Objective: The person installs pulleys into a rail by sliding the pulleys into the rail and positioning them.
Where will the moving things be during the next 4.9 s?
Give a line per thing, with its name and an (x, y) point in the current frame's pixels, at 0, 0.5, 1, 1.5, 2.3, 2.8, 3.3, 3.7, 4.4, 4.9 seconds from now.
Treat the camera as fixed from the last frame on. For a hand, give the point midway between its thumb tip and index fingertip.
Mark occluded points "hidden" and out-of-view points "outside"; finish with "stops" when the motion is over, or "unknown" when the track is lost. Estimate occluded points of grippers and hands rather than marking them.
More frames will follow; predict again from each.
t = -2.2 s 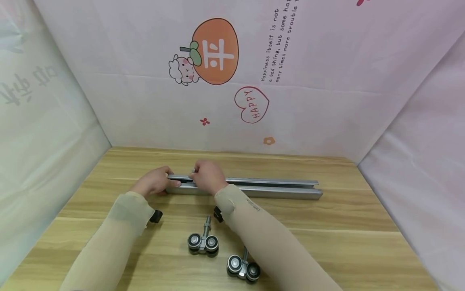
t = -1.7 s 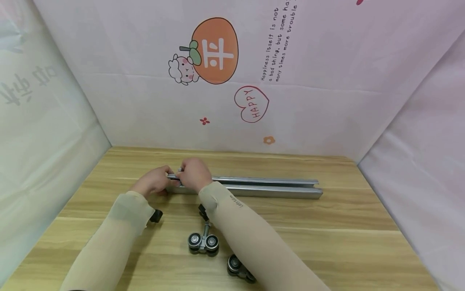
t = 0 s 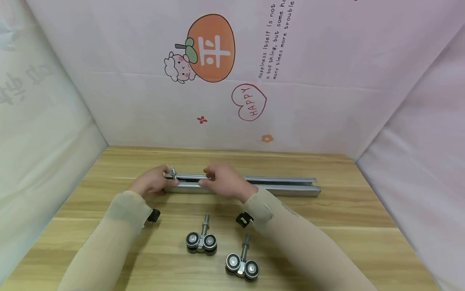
metal roller pulley with bolt: (243, 263) (243, 263) (243, 263) (243, 263) (244, 254) (242, 251) (243, 250) (245, 245) (247, 230) (245, 223)
right hand: (206, 176) (221, 196) (248, 219) (249, 230) (251, 228) (246, 226) (245, 225) (247, 219) (249, 207) (251, 209)

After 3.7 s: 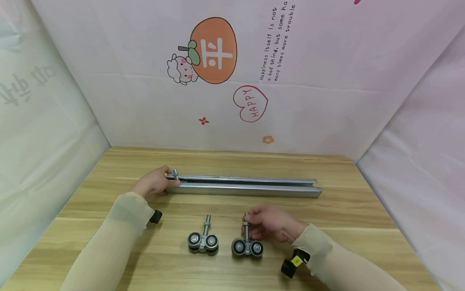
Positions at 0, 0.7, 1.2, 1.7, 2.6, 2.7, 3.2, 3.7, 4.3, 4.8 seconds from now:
metal roller pulley with bolt: (247, 243) (249, 229) (248, 221) (248, 220) (261, 219) (263, 218) (282, 214) (304, 210) (327, 204) (342, 201)
right hand: (248, 219) (250, 207) (252, 209) (251, 212) (265, 211) (268, 211) (287, 206) (310, 200) (334, 194) (349, 189)

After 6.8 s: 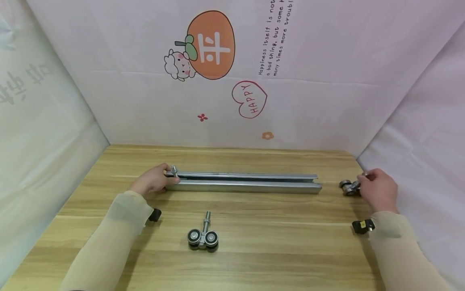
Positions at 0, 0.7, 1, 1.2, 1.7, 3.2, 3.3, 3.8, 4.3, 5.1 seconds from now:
metal roller pulley with bolt: (352, 187) (333, 184) (328, 183) (326, 183) (325, 182) (290, 177) (286, 177) (266, 176) (248, 176) (234, 175)
right hand: (365, 176) (344, 173) (338, 172) (335, 172) (332, 173) (294, 174) (290, 174) (270, 174) (251, 173) (236, 173)

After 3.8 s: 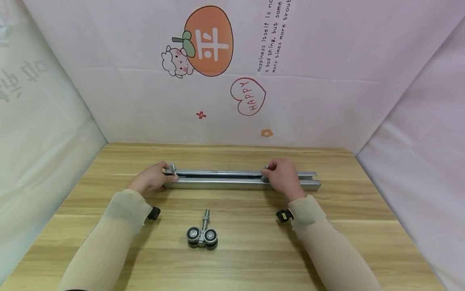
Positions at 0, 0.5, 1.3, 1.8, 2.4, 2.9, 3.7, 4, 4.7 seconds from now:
metal roller pulley with bolt: (265, 174) (247, 174) (233, 173) stops
right hand: (269, 172) (250, 171) (235, 171) (234, 171) (236, 160) (217, 197) (212, 219) (209, 217) (207, 214)

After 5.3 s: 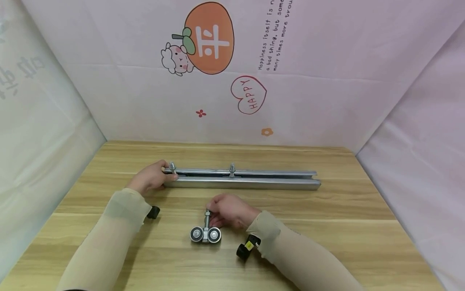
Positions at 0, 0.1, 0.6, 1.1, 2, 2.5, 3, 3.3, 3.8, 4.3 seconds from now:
metal roller pulley with bolt: (206, 231) (208, 229) (213, 223) (217, 213) (220, 212) (227, 212) (234, 212) (245, 211) (265, 210) (282, 207)
right hand: (211, 210) (212, 208) (217, 200) (220, 194) (224, 204) (233, 205) (241, 206) (251, 205) (272, 203) (290, 199)

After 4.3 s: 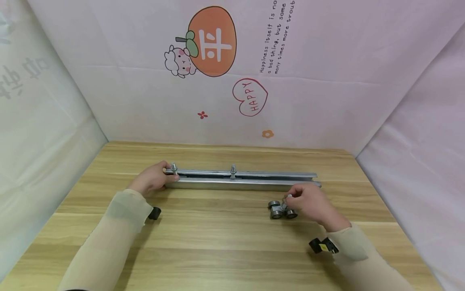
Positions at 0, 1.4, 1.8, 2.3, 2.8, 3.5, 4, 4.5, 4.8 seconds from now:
metal roller pulley with bolt: (283, 209) (318, 204) (327, 202) (334, 201) (337, 200) (342, 192) (340, 187) (335, 185) (332, 184)
right hand: (291, 200) (327, 193) (336, 191) (343, 190) (345, 190) (352, 183) (351, 177) (347, 175) (342, 174)

